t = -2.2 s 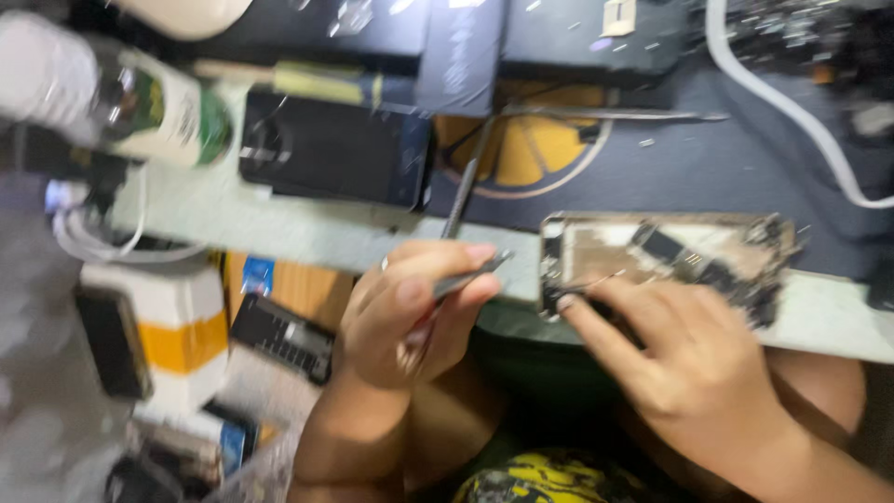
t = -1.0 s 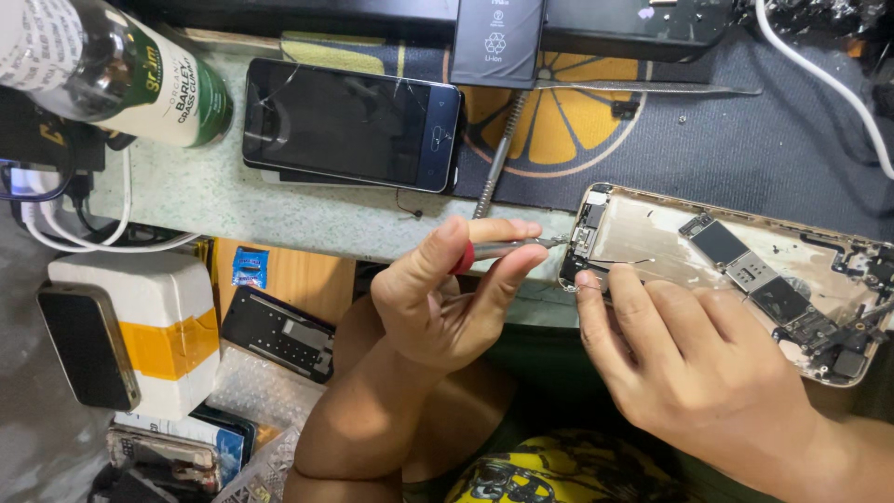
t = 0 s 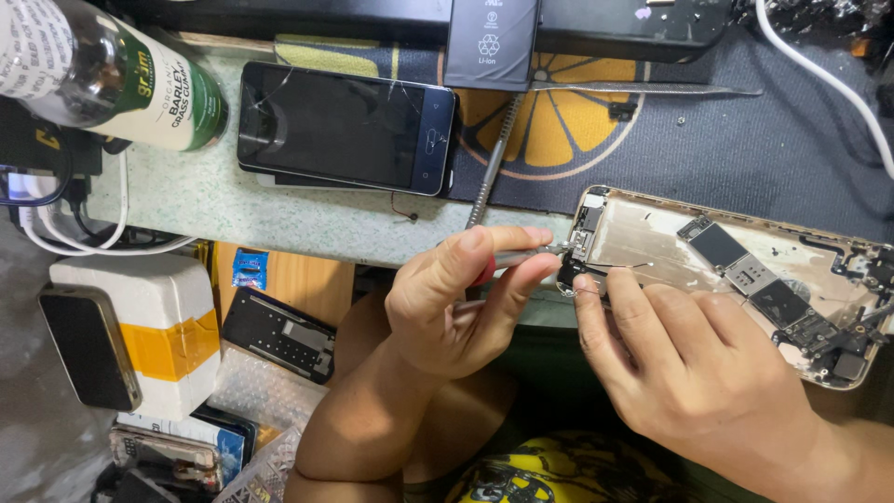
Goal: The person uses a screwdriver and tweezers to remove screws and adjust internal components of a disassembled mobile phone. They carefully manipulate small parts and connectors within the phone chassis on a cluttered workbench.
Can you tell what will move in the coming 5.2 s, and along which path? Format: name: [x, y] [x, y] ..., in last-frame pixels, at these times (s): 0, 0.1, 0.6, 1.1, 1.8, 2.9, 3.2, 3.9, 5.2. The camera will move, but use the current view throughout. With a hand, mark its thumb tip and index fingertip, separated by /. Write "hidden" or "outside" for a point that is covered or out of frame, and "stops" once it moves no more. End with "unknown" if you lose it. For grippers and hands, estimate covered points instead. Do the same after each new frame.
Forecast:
silver screwdriver with red cap: [514, 257] [515, 257] [536, 256] [547, 250] hidden hidden hidden hidden [574, 213]
open gold phone chassis: [724, 284] [724, 284] [728, 283] [726, 282] [735, 263] [733, 211] stops
left hand: [545, 273]/[475, 218] [545, 270]/[475, 213] [562, 263]/[511, 224] [549, 258]/[524, 216] [597, 252]/[610, 233] [603, 227]/[644, 209] [609, 211]/[661, 196] [624, 217]/[668, 187] [628, 219]/[543, 150]
right hand: [622, 325]/[594, 274] [623, 326]/[592, 275] [626, 328]/[598, 274] [624, 330]/[596, 275] [634, 327]/[601, 272] [642, 277]/[649, 232] [641, 273]/[652, 231] [643, 271]/[653, 231] [657, 252]/[663, 229]

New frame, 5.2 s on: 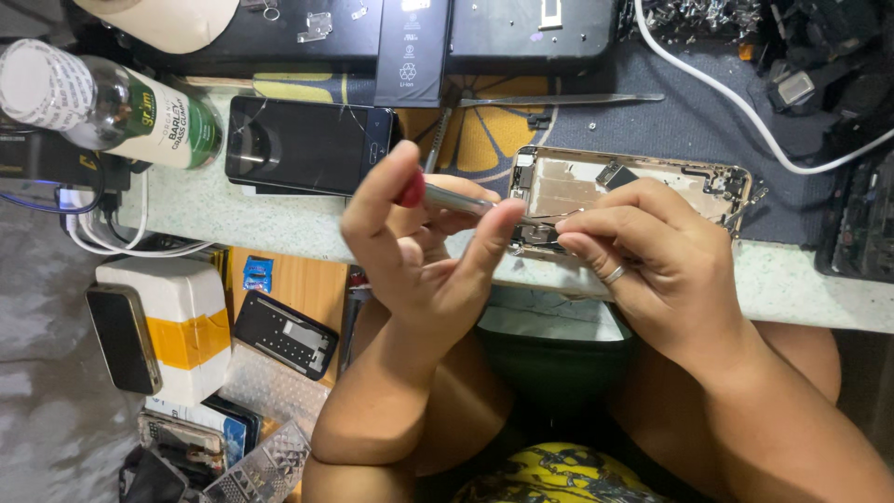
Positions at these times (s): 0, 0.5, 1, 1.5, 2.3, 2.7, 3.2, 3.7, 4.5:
silver screwdriver with red cap: [458, 203] [430, 210] [472, 179] [467, 180] stops
left hand: [519, 210]/[414, 154] [476, 209]/[399, 198] [459, 212]/[461, 204] [463, 212]/[457, 212] [500, 263]/[502, 243] [502, 269]/[501, 258] [493, 275]/[504, 258] [493, 275]/[501, 255] [501, 280]/[505, 260]
right hand: [566, 242]/[569, 222] [579, 238]/[578, 214] [579, 251]/[569, 217] [577, 259]/[555, 223] [581, 255]/[554, 218] [579, 265]/[556, 226] [582, 253]/[570, 227] [580, 236]/[574, 215] [596, 270]/[562, 254]

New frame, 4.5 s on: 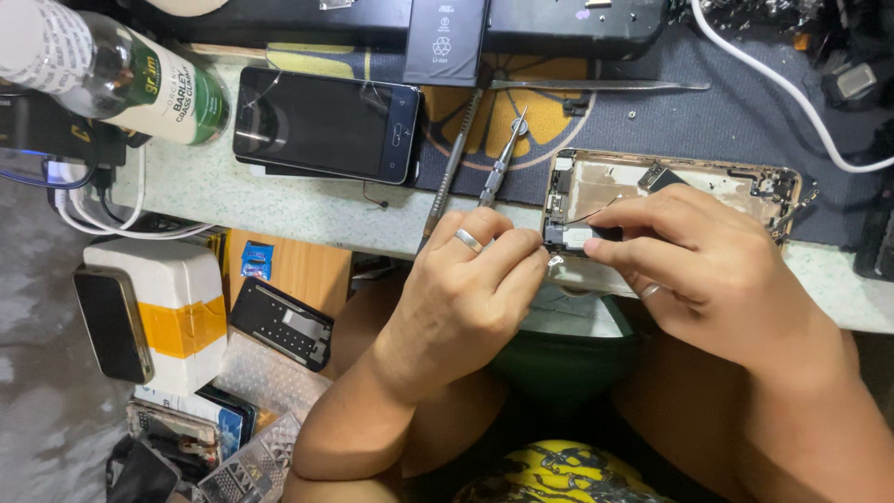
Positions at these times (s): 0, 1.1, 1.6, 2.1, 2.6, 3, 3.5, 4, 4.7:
silver screwdriver with red cap: [497, 175] [497, 175] [497, 175] [497, 175] [497, 175] [497, 175] [493, 185] [468, 200] hidden
left hand: [535, 274]/[542, 253] [535, 276]/[551, 233] [532, 269]/[554, 219] [534, 265]/[553, 218] [538, 264]/[553, 213] [516, 253]/[503, 225] [469, 257]/[476, 219] [457, 213]/[428, 190] [550, 171]/[541, 128]
right hand: [631, 267]/[600, 248] [611, 278]/[599, 248] [614, 283]/[599, 251] [611, 280]/[601, 253] [612, 282]/[603, 253] [617, 274]/[613, 245] [619, 240]/[607, 220] [615, 280]/[592, 251] [613, 284]/[593, 249]

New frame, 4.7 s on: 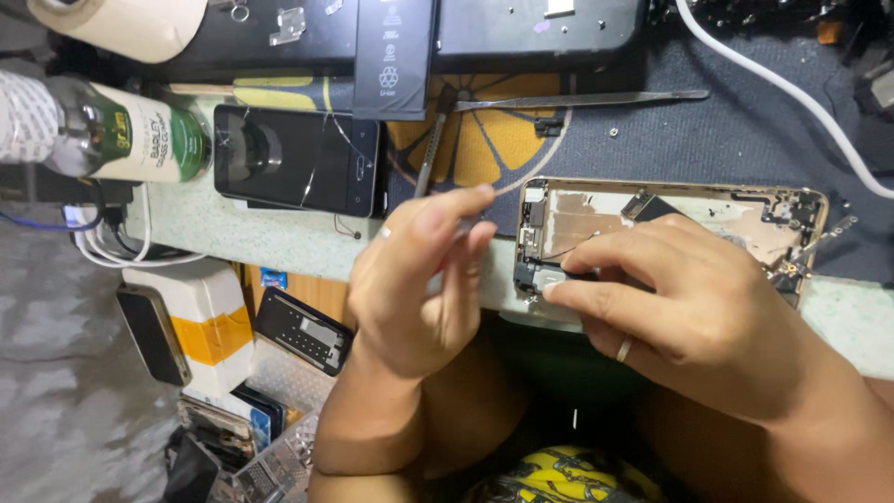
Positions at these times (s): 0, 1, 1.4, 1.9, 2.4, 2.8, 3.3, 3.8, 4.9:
silver screwdriver with red cap: hidden [469, 264] [491, 260] [500, 256] [504, 255] [501, 256] [497, 258] [414, 251] [494, 182]
open gold phone chassis: [669, 243] [668, 241] [669, 241] [671, 241] [669, 242] [673, 241] [674, 243] [669, 242] [689, 242]
small black speaker module with wire: [560, 278] [556, 276] [556, 275] [560, 272] [561, 272] [565, 274] [561, 275] [557, 273] [579, 267]
left hand: [489, 216]/[450, 186] [502, 266]/[433, 231] [512, 264]/[481, 224] [509, 262]/[480, 244] [531, 251]/[485, 230] [534, 265]/[501, 248] [519, 262]/[458, 238] [470, 243]/[349, 235] [540, 304]/[546, 267]
right hand: [589, 324]/[558, 290] [588, 322]/[556, 285] [588, 321]/[556, 284] [589, 320]/[558, 287] [587, 322]/[556, 286] [596, 319]/[561, 286] [591, 322]/[559, 284] [591, 315]/[570, 278] [618, 304]/[599, 272]

